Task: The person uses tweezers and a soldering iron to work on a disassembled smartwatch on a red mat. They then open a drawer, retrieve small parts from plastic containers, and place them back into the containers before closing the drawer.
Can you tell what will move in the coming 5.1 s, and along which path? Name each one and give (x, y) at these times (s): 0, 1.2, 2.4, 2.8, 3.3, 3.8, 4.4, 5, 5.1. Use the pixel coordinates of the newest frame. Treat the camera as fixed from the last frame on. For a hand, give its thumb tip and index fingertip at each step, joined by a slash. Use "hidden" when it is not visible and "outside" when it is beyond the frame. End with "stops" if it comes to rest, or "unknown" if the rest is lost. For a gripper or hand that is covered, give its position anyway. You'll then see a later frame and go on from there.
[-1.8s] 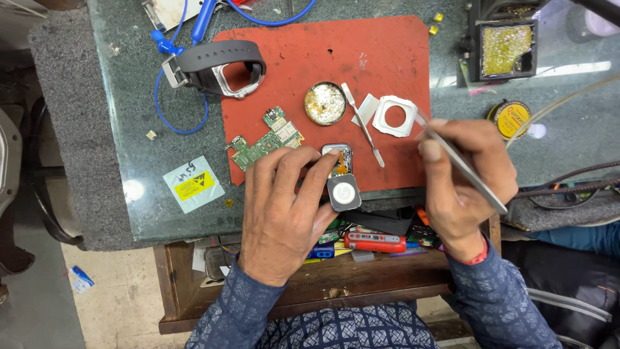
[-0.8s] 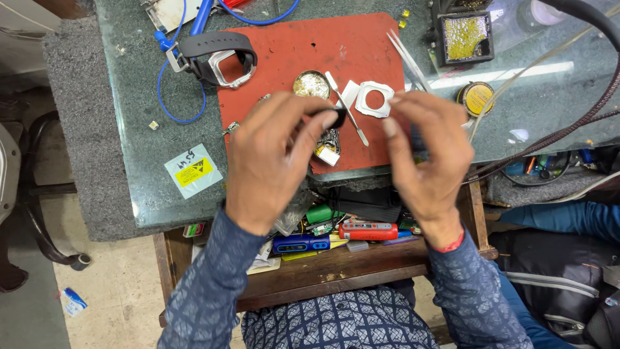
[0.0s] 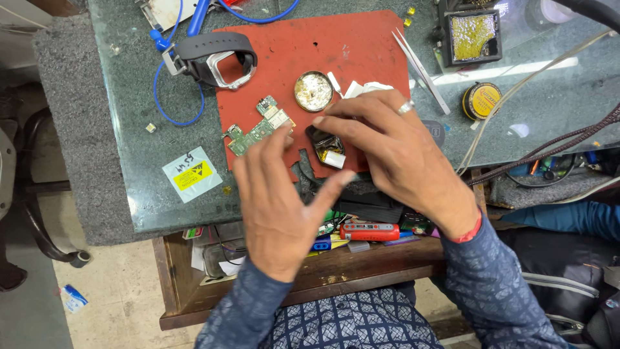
metal tweezers: (422, 73) (422, 73) (422, 73) (422, 73) (444, 71) (350, 135) (245, 207) (256, 189) (253, 190)
disassembled smartwatch with attached screen: (327, 145) (317, 153) (334, 153) stops
black soldering iron: hidden hidden hidden hidden hidden hidden hidden (401, 128) (387, 127)
left hand: (353, 174)/(283, 122) (324, 178)/(304, 109) (325, 191)/(314, 128) (319, 183)/(305, 142) (276, 176)/(269, 161) (324, 255)/(338, 229) (281, 196)/(277, 183) (287, 181)/(278, 171) (286, 183)/(277, 172)
right hand: (355, 147)/(324, 122) (346, 158)/(312, 120) (394, 137)/(396, 106) (437, 116)/(450, 108) (464, 106)/(472, 97) (341, 278)/(339, 255) outside/(502, 8) (360, 103)/(357, 96) (345, 106)/(343, 97)

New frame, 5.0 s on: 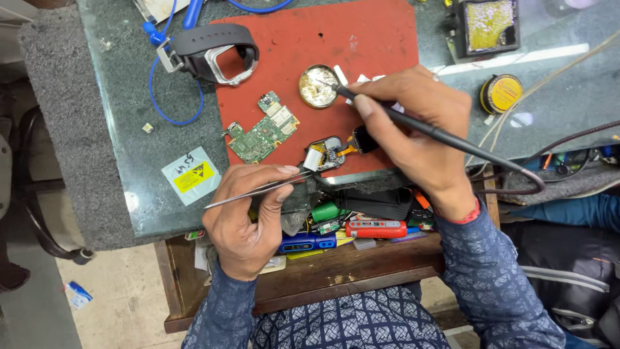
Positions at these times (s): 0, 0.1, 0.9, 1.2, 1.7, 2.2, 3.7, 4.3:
metal tweezers: (260, 190) (256, 191) (270, 213) (281, 212) (285, 213) (288, 216) (289, 193) (295, 195)
black soldering iron: (412, 123) (397, 122) (464, 111) (462, 113) (461, 113) (460, 114) (466, 125) (464, 130)
left hand: (291, 180)/(282, 171) (291, 183)/(281, 172) (290, 194)/(300, 179) (303, 194)/(310, 178) (306, 198)/(311, 178) (306, 200)/(313, 178) (318, 179)/(307, 166) (320, 175)/(308, 163)
right hand: (368, 97)/(365, 90) (351, 100)/(349, 91) (439, 76)/(419, 81) (436, 78)/(416, 81) (436, 79)/(414, 83) (435, 79)/(415, 85) (443, 88)/(422, 90) (440, 91)/(421, 93)

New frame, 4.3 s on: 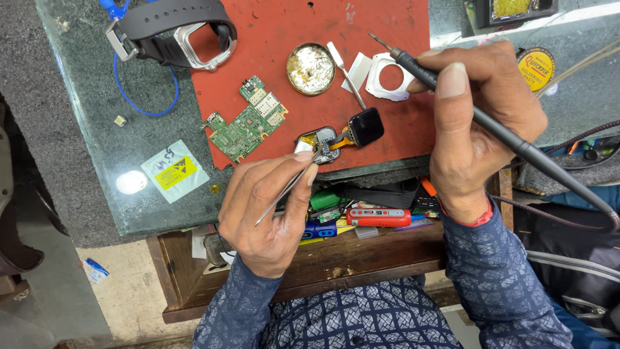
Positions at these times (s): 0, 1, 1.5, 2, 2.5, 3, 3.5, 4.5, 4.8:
metal tweezers: (286, 190) (303, 221) (308, 222) (310, 222) (315, 224) stops
black soldering iron: (480, 116) (429, 217) (423, 223) stops
left hand: (314, 166)/(299, 155) (331, 186)/(313, 172) (335, 189)/(316, 172) (337, 193)/(317, 175) (336, 194)/(320, 178) stops
right hand: (452, 70)/(430, 71) (378, 188)/(394, 175) (377, 185)/(397, 183) (374, 181)/(387, 186) (366, 177)/(380, 187) stops

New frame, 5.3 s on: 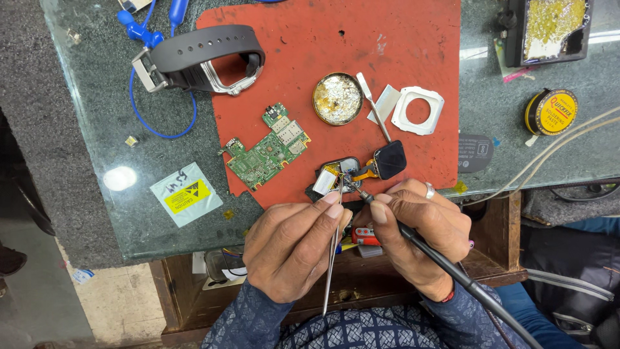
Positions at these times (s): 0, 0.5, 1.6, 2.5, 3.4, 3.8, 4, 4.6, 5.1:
metal tweezers: (332, 252) (333, 251) (317, 246) (253, 204) (413, 25) stops
disassembled smartwatch with attached screen: (358, 172) (358, 172) (358, 172) (358, 172) (358, 172) (383, 155) (379, 156) (377, 161) (373, 165)
black soldering iron: (438, 258) (446, 258) (441, 258) outside hidden hidden hidden hidden hidden
left hand: (349, 217)/(339, 205) (348, 217)/(338, 207) (334, 208)/(323, 202) (262, 141)/(262, 129) (374, 128)/(376, 87) (380, 170)/(397, 123) (377, 172)/(391, 118) (374, 176)/(390, 133) (368, 182)/(374, 143)
right hand: (373, 203)/(389, 212) (386, 205)/(397, 215) (392, 213)/(397, 218) outside (470, 101)/(468, 93) (445, 137)/(436, 127) (435, 136)/(426, 122) (406, 156)/(399, 130) (405, 157)/(396, 137)

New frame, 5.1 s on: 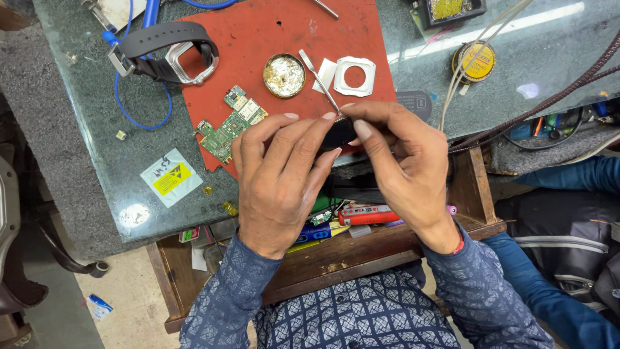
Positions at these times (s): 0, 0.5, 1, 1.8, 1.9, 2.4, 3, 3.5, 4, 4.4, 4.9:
disassembled smartwatch with attached screen: (331, 136) (333, 135) (321, 135) (320, 113) (318, 117) (312, 119) stops
green and red matchbox: (189, 235) (189, 235) (189, 235) (189, 235) (189, 235) (189, 235) (189, 235) (222, 256) (202, 283) stops
left hand: (335, 156)/(327, 116) (335, 152)/(325, 116) (307, 163)/(298, 114) (308, 139)/(293, 96) (307, 141)/(293, 97) (283, 161)/(270, 132) (142, 276)/(129, 250) (177, 264)/(179, 237) (182, 259)/(180, 235) (236, 236)/(235, 223) (270, 224)/(247, 214)
right hand: (361, 127)/(350, 111) (361, 128)/(351, 110) (364, 123)/(358, 99) (363, 94)/(355, 70) (365, 95)/(353, 73) (400, 120)/(383, 113) (234, 244)/(211, 224) (269, 217)/(241, 221) (231, 203)/(194, 196) (263, 197)/(241, 182) (258, 194)/(280, 174)

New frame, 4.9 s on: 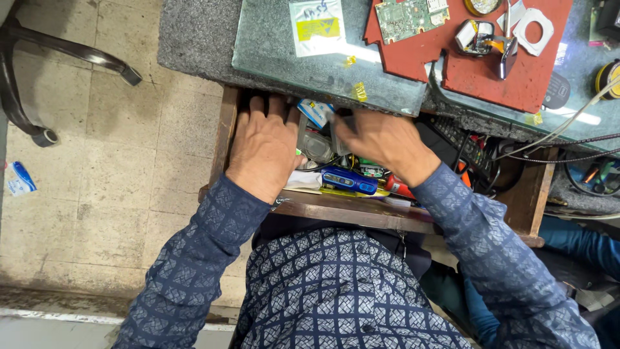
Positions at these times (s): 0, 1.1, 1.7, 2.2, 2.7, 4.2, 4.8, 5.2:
clear plastic container with red band: hidden (304, 128) (365, 181) hidden hidden (395, 168) stops
grey translucent plastic container: (319, 146) (353, 142) (360, 138) hidden hidden (321, 141) (310, 127) hidden
clear plastic parts container: hidden (296, 162) (296, 162) (287, 161) (273, 157) stops
left hand: (306, 160)/(287, 138) (284, 145)/(289, 106) (273, 153)/(279, 115) (254, 186)/(268, 163) (223, 147)/(229, 124) (227, 143)/(244, 117) (223, 145)/(241, 121) (218, 144)/(237, 116)
right hand: (320, 119)/(349, 112) (356, 151)/(353, 114) (388, 179)/(376, 160) (349, 157)/(320, 125) (322, 163)/(328, 158) (322, 157)/(320, 132) (321, 146)/(332, 126) (299, 146)/(296, 119)

